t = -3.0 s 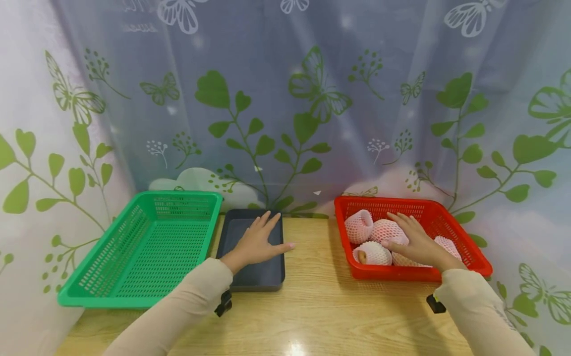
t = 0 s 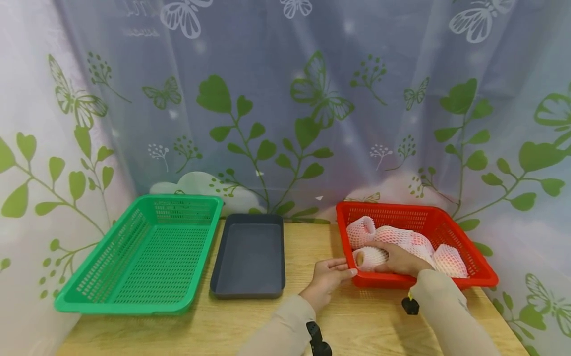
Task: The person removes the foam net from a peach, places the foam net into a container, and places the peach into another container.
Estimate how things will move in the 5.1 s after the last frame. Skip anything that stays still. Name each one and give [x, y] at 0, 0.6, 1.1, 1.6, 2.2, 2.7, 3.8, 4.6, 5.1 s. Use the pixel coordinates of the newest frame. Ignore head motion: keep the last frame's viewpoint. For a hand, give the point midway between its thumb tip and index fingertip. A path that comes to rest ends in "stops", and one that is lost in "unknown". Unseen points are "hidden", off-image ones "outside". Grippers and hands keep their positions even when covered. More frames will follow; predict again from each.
yellow-pink peach: [368, 259] [373, 250] [373, 247] [357, 244] [327, 254] [307, 270] [312, 298] [315, 285] [318, 285]
white foam net: [371, 258] [376, 250] [375, 247] [358, 244] [328, 254] [307, 270] [314, 298] [317, 285] [320, 285]
left hand: [350, 261] [350, 261] [349, 259] [337, 238] [315, 243] [303, 257] [301, 287] [305, 277] [306, 277]
right hand: [362, 253] [369, 243] [369, 238] [352, 236] [322, 248] [308, 266] [313, 290] [320, 278] [323, 278]

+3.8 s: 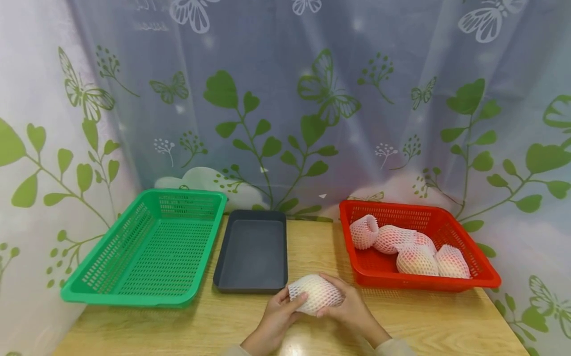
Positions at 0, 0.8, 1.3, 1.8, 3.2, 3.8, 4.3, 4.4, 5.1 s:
yellow-pink peach: [315, 295] [317, 282] [320, 282] [322, 284] [325, 289] stops
white foam net: [317, 295] [319, 282] [322, 282] [323, 284] [325, 289] stops
left hand: [304, 283] [308, 273] [309, 274] [308, 275] [307, 280] [301, 264] [280, 248] [274, 246] [262, 243]
right hand: [316, 287] [322, 275] [325, 275] [326, 276] [328, 278] [331, 272] [350, 258] [352, 257] [366, 256]

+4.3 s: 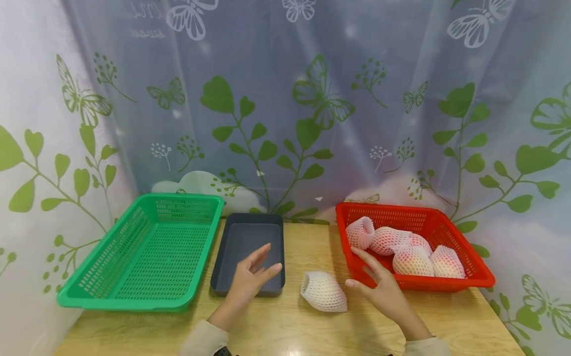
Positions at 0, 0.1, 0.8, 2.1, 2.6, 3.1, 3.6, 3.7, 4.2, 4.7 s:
yellow-pink peach: [323, 292] [323, 292] [323, 292] [324, 291] [322, 288] [323, 287] [321, 288] [320, 287] [318, 284] [318, 282]
white foam net: [324, 292] [324, 292] [324, 292] [325, 291] [324, 288] [324, 287] [323, 288] [322, 288] [319, 284] [319, 282]
left hand: [277, 251] [271, 248] [258, 245] [312, 268] [317, 276] [317, 276] [315, 274] [313, 273] [308, 269] [295, 267]
right hand: [346, 259] [348, 258] [362, 257] [329, 286] [325, 283] [324, 280] [323, 280] [321, 280] [318, 276] [319, 272]

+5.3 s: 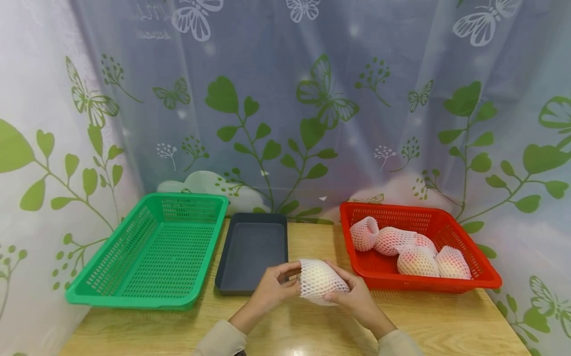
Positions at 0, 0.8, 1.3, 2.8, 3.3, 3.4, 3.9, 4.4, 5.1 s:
yellow-pink peach: [319, 282] [308, 280] [299, 276] [216, 247] [180, 247] [177, 250] [170, 265] [169, 268] [169, 270]
white foam net: [321, 282] [319, 280] [313, 277] [281, 259] [265, 262] [263, 263] [251, 267] [248, 273] [245, 272]
left hand: [302, 269] [303, 272] [295, 266] [218, 241] [184, 239] [180, 241] [176, 255] stops
right hand: [323, 272] [324, 271] [327, 266] [300, 251] [283, 252] [280, 252] [269, 254] [267, 262] [262, 256]

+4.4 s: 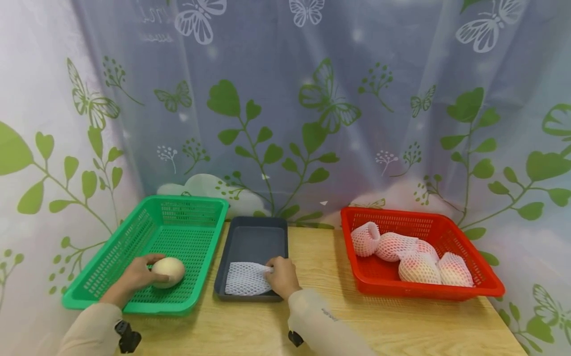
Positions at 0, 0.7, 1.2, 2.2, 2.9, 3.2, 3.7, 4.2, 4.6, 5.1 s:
left hand: [175, 261] [175, 257] [175, 258] [176, 252] [189, 234] [206, 227] [248, 235] [287, 245] [312, 253] [338, 263]
right hand: [267, 267] [262, 260] [259, 267] [261, 260] [281, 241] [303, 234] [338, 230] [373, 234] [395, 240] [410, 246]

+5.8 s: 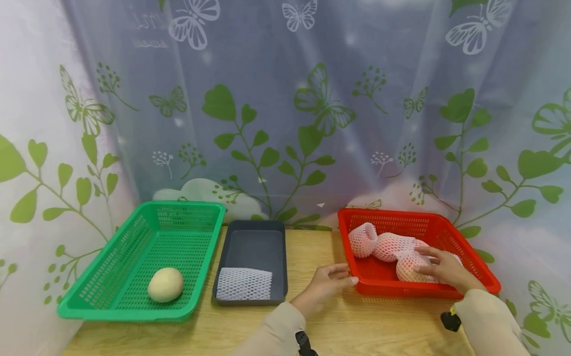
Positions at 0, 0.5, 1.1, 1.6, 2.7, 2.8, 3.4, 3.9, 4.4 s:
peach wrapped in foam net: [413, 268] [412, 268] [411, 267] [410, 267] [404, 267] [404, 267] [405, 266] [408, 262] [403, 258]
right hand: [408, 255] [402, 262] [402, 264] [401, 262] [397, 261] [397, 261] [399, 260] [400, 255] [397, 247]

